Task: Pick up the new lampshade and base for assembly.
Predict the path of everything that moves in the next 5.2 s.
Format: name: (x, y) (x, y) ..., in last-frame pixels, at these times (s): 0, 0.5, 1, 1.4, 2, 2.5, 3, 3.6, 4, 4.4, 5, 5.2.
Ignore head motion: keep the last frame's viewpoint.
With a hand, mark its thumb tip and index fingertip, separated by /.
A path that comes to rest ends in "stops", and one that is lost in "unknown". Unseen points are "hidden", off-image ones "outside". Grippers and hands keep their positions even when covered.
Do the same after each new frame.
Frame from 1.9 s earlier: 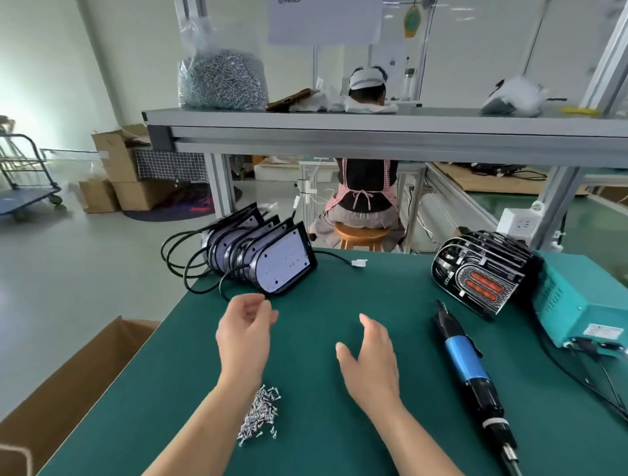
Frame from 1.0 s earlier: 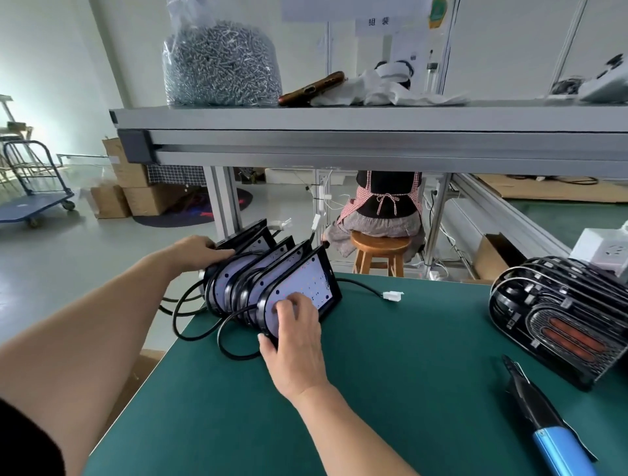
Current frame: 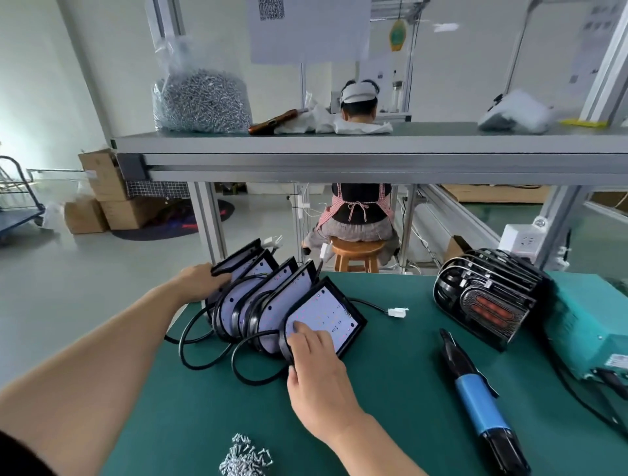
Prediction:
black lamp base with white LED board and cable: (323, 323) (348, 356) (371, 408) (415, 465) outside outside outside outside outside (475, 474) outside outside
black lampshade with two orange strips: (481, 307) (481, 307) (481, 307) (481, 307) (481, 307) (481, 307) (481, 307) (481, 307) (481, 307) (476, 302) (476, 312) (497, 325)
left hand: (232, 272)/(214, 281) (190, 242)/(195, 264) (205, 284)/(212, 280) (338, 394)/(337, 369) (297, 400)/(315, 368) (352, 432)/outside (382, 468)/(387, 437) (392, 462)/(398, 441) outside/(405, 452) outside/(402, 436) outside/(399, 447) outside/(397, 443)
right hand: (296, 360)/(288, 337) (344, 452)/(323, 414) outside/(345, 447) outside outside outside outside (521, 280)/(566, 276) (478, 288)/(497, 257) (482, 273)/(480, 252) (487, 289)/(496, 259) (500, 295)/(504, 266)

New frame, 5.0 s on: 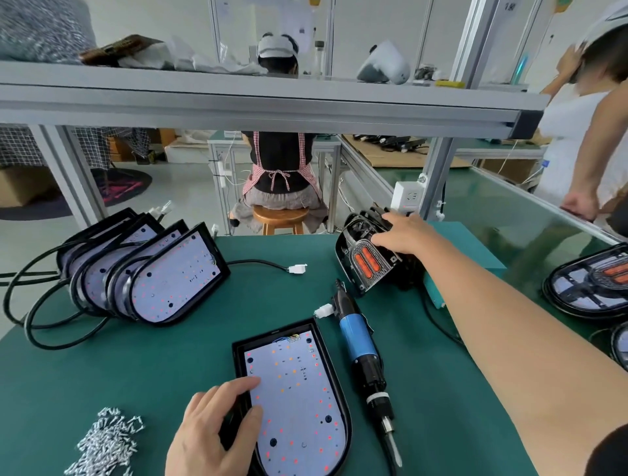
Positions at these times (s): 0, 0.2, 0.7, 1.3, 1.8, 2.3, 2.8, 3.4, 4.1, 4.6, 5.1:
black lamp base with white LED board and cable: (292, 399) (294, 399) (293, 394) (295, 394) (295, 402) (296, 401) (301, 397) (305, 419) (306, 403) (304, 395) (302, 393)
black lampshade with two orange strips: (365, 261) (380, 270) (376, 264) (363, 257) (365, 265) (406, 301) (404, 297) (302, 404) (301, 407) (301, 389) (301, 382)
left hand: (261, 417)/(268, 385) (263, 412)/(268, 382) (260, 415)/(265, 388) (260, 415)/(267, 384) (259, 412)/(267, 385) (261, 408)/(266, 385) (257, 397)/(241, 357) (242, 391)/(254, 382) (256, 392)/(257, 356) (258, 392)/(257, 357) (266, 406)/(264, 363)
right hand: (375, 239)/(385, 213) (384, 243)/(390, 218) (379, 236)/(392, 217) (368, 230)/(406, 209) (378, 244)/(408, 236) (412, 266)/(423, 261) (399, 247)/(366, 252) (267, 372)/(241, 386) (267, 439)/(246, 379) (267, 386)/(256, 348) (278, 375)/(257, 340)

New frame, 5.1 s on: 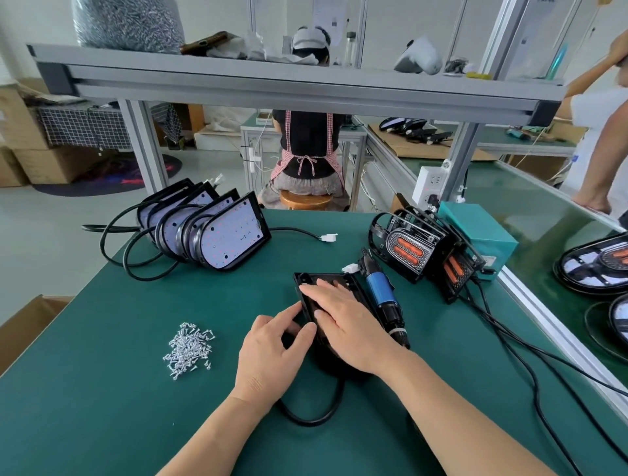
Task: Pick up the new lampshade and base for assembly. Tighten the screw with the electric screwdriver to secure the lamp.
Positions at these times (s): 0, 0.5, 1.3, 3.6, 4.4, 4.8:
black lamp base with white LED board and cable: (336, 327) (328, 337) (336, 333) (336, 333) (337, 334) (332, 346)
black lampshade with two orange strips: (335, 320) (327, 322) (334, 320) (334, 320) (335, 323) (330, 333)
blue and black electric screwdriver: (381, 291) (381, 291) (380, 290) (471, 295) (472, 242) (427, 212)
small silver screw: hidden hidden hidden (359, 318) (356, 290) (353, 294)
left hand: (311, 324)/(308, 299) (257, 316)/(263, 308) (211, 304)/(218, 307) (351, 321)/(365, 315) (332, 309)/(293, 294) (327, 324)/(311, 295)
right hand: (319, 307)/(302, 282) (301, 324)/(304, 301) (367, 300)/(391, 290) (472, 261)/(472, 272) (456, 214)/(469, 221) (400, 201)/(415, 203)

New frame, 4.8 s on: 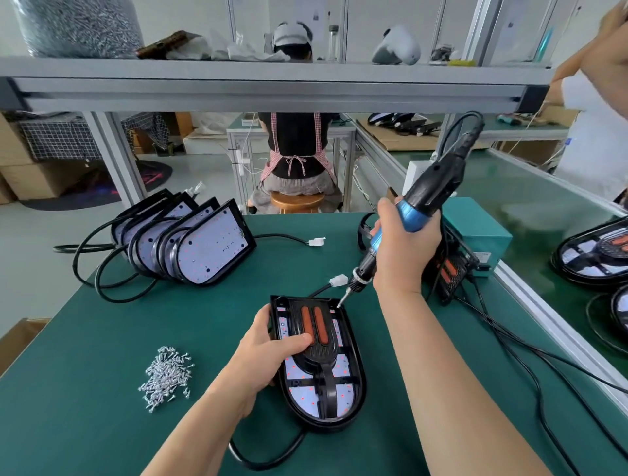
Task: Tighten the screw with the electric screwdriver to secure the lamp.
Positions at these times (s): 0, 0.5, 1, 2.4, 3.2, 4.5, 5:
blue and black electric screwdriver: (412, 214) (392, 216) (364, 215) (423, 321) (422, 322) (434, 323) (433, 322)
left hand: (313, 340)/(296, 308) (313, 341)/(301, 308) (311, 339)/(303, 307) (311, 329)/(291, 308) (187, 359)/(191, 361) (341, 353)/(356, 354) (340, 352)/(354, 352)
right hand: (383, 203)/(398, 204) (365, 211)/(379, 213) (341, 210)/(352, 209) (424, 289)/(422, 293) (421, 291)/(419, 296) (438, 293)/(436, 303) (437, 293)/(436, 303)

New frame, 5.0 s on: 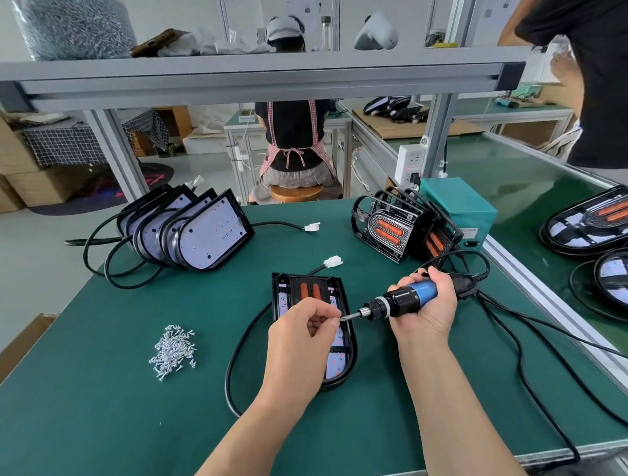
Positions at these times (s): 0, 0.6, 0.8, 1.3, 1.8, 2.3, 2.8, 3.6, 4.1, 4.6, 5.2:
black lamp base with white LED board and cable: (320, 329) (320, 329) (320, 329) (320, 329) (320, 329) (316, 330) (313, 329) (312, 329) (311, 330) (308, 329) (302, 338)
black lampshade with two orange strips: (313, 304) (313, 304) (313, 304) (313, 304) (313, 304) (310, 318) (307, 317) (306, 318) (306, 317) (305, 317) (299, 325)
blue and black electric screwdriver: (420, 292) (418, 293) (418, 293) (416, 291) (435, 276) (389, 228) (371, 231) (364, 236) (363, 239) (356, 243) (408, 253)
small silver screw: (339, 320) (338, 319) (338, 320) (336, 322) (343, 319) (337, 332) (332, 336) (329, 341) (328, 340) (322, 347) hidden
left hand: (331, 319)/(342, 318) (330, 320)/(341, 318) (331, 322)/(341, 318) (330, 320)/(341, 309) (305, 299)/(289, 280) (300, 311)/(280, 288) (295, 312)/(292, 291) (295, 310)/(293, 288) (295, 310)/(294, 287) (296, 309)/(293, 288) (287, 313)/(279, 314)
right hand: (423, 265)/(422, 274) (420, 265)/(420, 274) (419, 266)/(420, 274) (415, 265)/(417, 273) (433, 245)/(437, 254) (359, 214)/(369, 218) (341, 225)/(351, 219) (336, 232)/(343, 225) (335, 238)/(344, 239) (326, 245)/(331, 237) (381, 235)/(394, 232)

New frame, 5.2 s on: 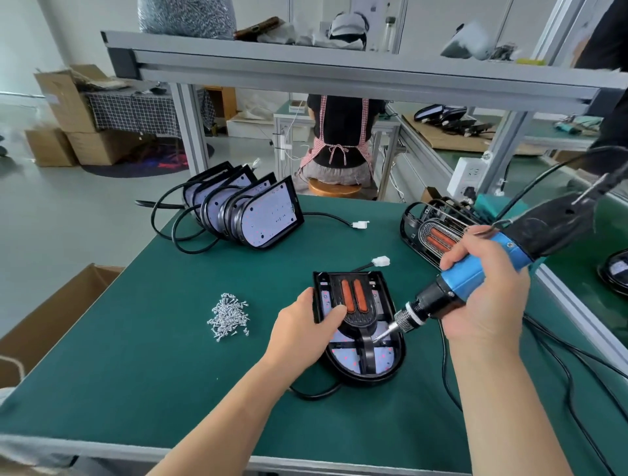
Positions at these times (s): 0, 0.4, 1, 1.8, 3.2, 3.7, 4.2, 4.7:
blue and black electric screwdriver: (486, 263) (476, 274) (474, 280) (474, 279) (486, 278) (484, 272) (481, 266) (474, 264)
small silver screw: hidden hidden hidden hidden (315, 309) (346, 317) (348, 318) (337, 315)
left hand: (341, 301)/(330, 301) (253, 320)/(242, 323) (251, 326)/(254, 318) (265, 322)/(263, 324) (313, 312)/(312, 312) (341, 325)/(348, 318) (344, 325)/(343, 319) (355, 325)/(345, 289)
right hand: (460, 242)/(473, 241) (453, 250)/(468, 249) (452, 258)/(464, 258) (451, 257)/(463, 257) (468, 252)/(480, 251) unknown

